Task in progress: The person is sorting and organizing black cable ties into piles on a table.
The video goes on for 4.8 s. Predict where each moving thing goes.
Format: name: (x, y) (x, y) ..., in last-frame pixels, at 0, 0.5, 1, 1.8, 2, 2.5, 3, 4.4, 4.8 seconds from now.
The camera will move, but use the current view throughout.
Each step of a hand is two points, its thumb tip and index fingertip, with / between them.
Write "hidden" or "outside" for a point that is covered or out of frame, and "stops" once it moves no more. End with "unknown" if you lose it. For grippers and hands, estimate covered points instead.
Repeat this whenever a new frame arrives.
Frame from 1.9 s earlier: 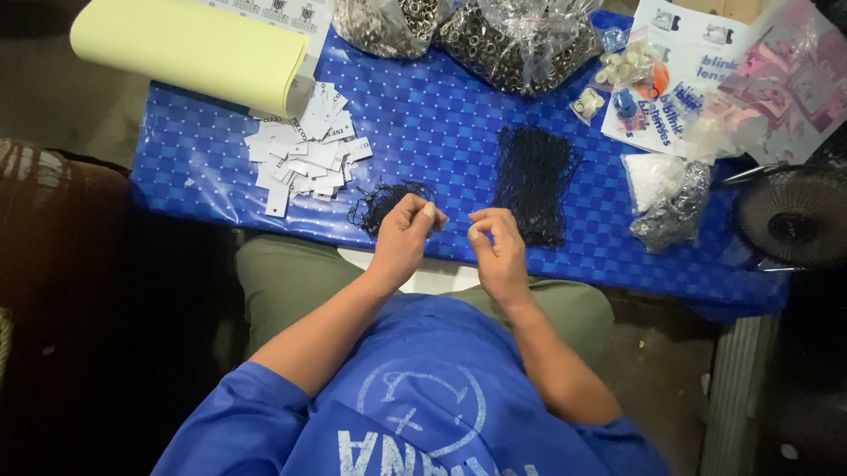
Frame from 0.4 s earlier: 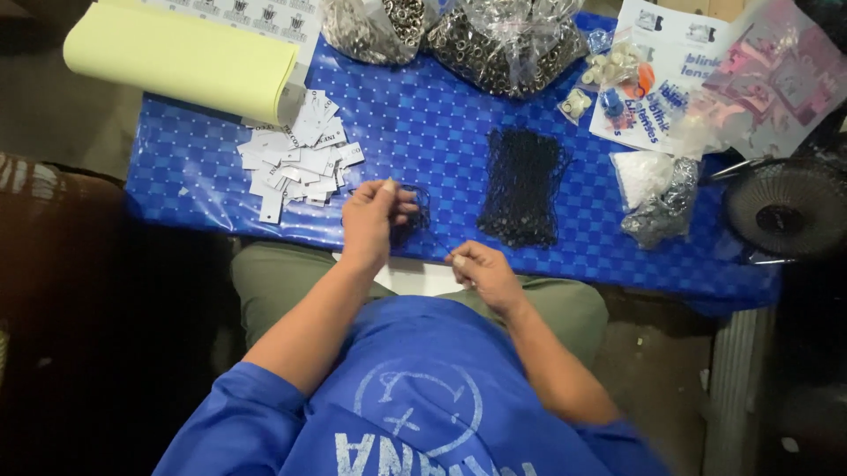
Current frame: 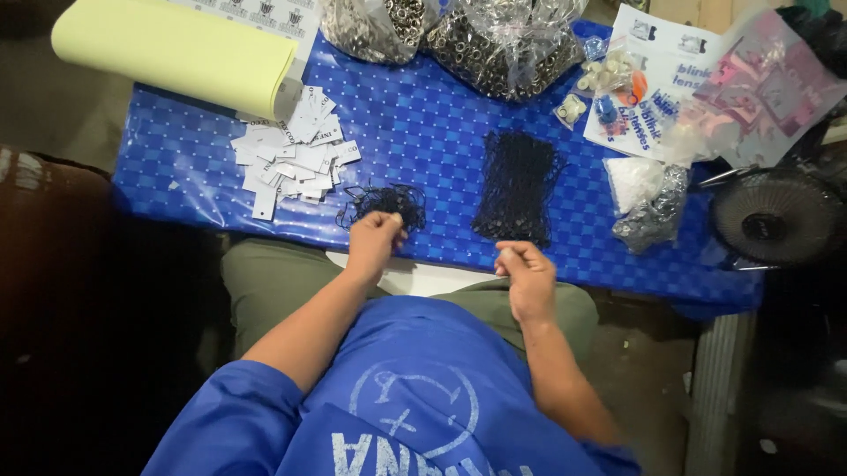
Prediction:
tangled bunch of black cable ties: (388, 208) (388, 208) (388, 208) (393, 199) (395, 185) (425, 196) (439, 193) (405, 204) (393, 208)
single black cable tie: (453, 234) (539, 167) hidden hidden hidden hidden hidden hidden hidden
left hand: (398, 219)/(401, 224) (415, 234)/(411, 223) (387, 215)/(386, 206) (384, 211)/(382, 199) (387, 194)/(388, 182) (411, 197)/(415, 181) (426, 191)/(430, 173) (408, 216)/(406, 179) (401, 217)/(399, 217)
right hand: (504, 253)/(498, 244) (553, 137)/(551, 123) (502, 215)/(498, 206) (437, 245)/(435, 235) (439, 244)/(437, 239) (459, 218)/(458, 205) (446, 203)/(442, 198) (462, 221)/(455, 213) (478, 221)/(478, 215)

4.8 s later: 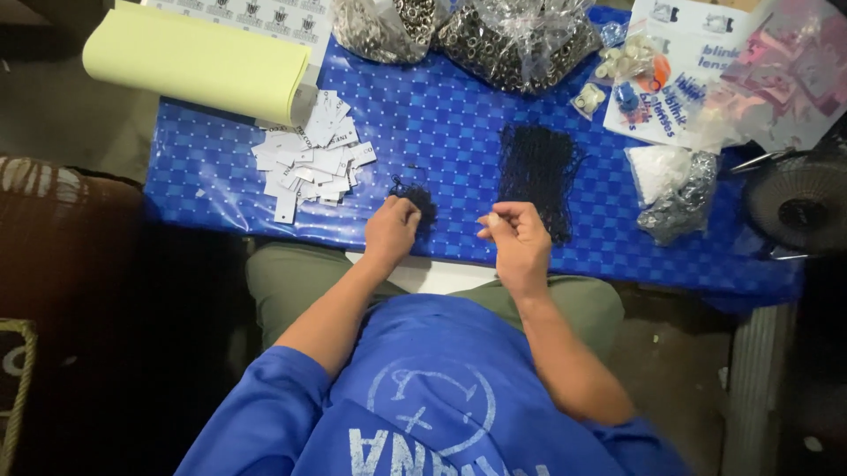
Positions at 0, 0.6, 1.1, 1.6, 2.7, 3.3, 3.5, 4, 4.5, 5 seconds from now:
tangled bunch of black cable ties: (413, 205) (413, 205) (413, 205) (413, 205) (396, 216) (426, 206) (426, 203) (420, 208) stops
single black cable tie: (453, 221) (480, 230) (472, 227) (564, 158) hidden hidden hidden hidden hidden hidden
left hand: (417, 216)/(415, 216) (424, 235)/(429, 232) (415, 222)/(420, 233) (419, 234)/(420, 223) (433, 217)/(429, 215) (430, 198)/(439, 200) (428, 192)/(437, 194) (419, 195)/(429, 198) stops
right hand: (493, 217)/(493, 212) (539, 220)/(540, 216) (533, 223)/(531, 222) (578, 125)/(577, 120) (473, 253)/(473, 246) (449, 216)/(445, 200) (441, 221)/(438, 221) (446, 215)/(442, 207) (438, 219)/(440, 206) (456, 217)/(449, 206)

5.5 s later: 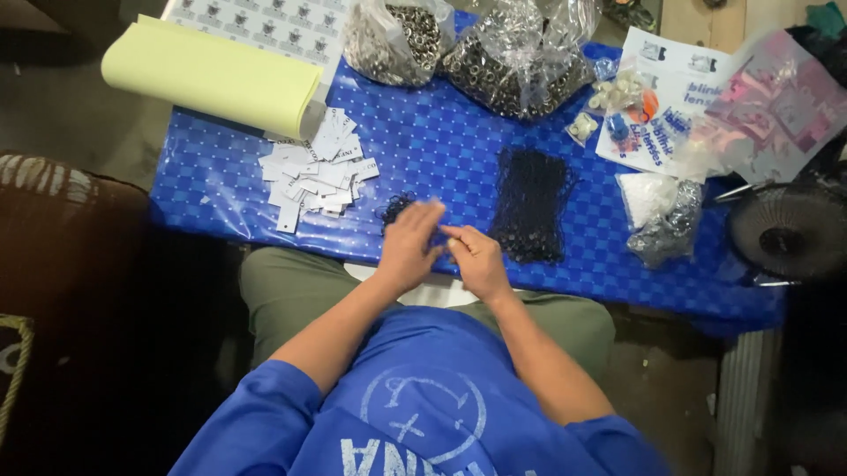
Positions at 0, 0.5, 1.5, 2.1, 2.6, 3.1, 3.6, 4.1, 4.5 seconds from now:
tangled bunch of black cable ties: (404, 216) (404, 216) (404, 216) (404, 216) (404, 216) (426, 209) (447, 202) (433, 203) (432, 203)
single black cable tie: (438, 230) (509, 227) (524, 206) hidden hidden hidden hidden hidden hidden
left hand: (440, 249)/(443, 208) (429, 239)/(430, 236) (416, 235)/(414, 224) (402, 233)/(395, 217) (407, 238)/(404, 201) (423, 219)/(422, 205) (444, 205)/(446, 189) (433, 201)/(433, 189) (429, 197)/(430, 187)
right hand: (450, 241)/(440, 230) (527, 213)/(523, 202) (532, 193)/(533, 194) (502, 231)/(501, 228) (534, 403)/(537, 395) (486, 233)/(485, 223) (458, 234)/(454, 233) (456, 250)/(455, 249) (456, 253)/(454, 252)

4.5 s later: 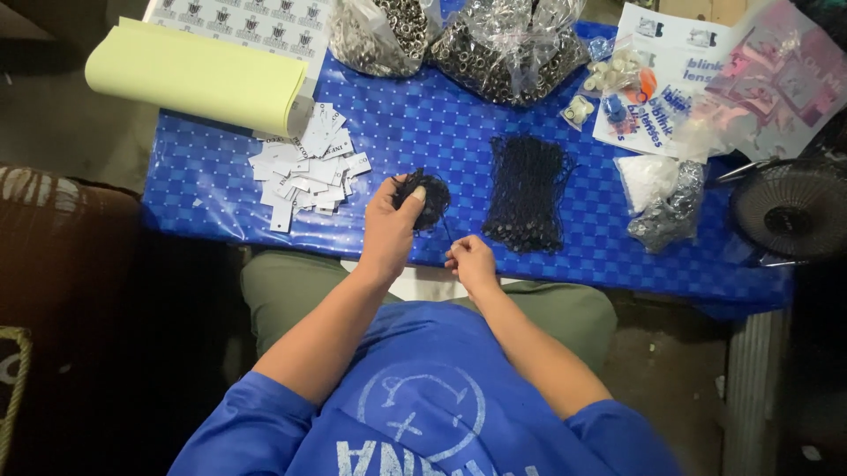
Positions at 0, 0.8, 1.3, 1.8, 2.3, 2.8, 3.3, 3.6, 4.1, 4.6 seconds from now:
tangled bunch of black cable ties: (423, 198) (425, 203) (412, 199) (410, 199) (409, 199) (414, 202) (436, 217) (434, 217) (424, 209) (419, 208)
left hand: (420, 192)/(421, 182) (423, 195)/(424, 186) (404, 191)/(405, 185) (405, 192)/(404, 186) (407, 194)/(406, 186) (411, 196)/(412, 188) (437, 212)/(440, 202) (436, 209)/(435, 200) (425, 204)/(427, 195) (421, 201)/(421, 191)
right hand: (454, 247)/(453, 245) (432, 229)/(431, 228) (449, 238)/(447, 233) (447, 247)/(446, 241) (454, 241)/(450, 235) (455, 243)/(451, 236) (441, 241)/(440, 239) (442, 243)/(441, 242) (451, 241)/(447, 236) (449, 240)/(448, 241)

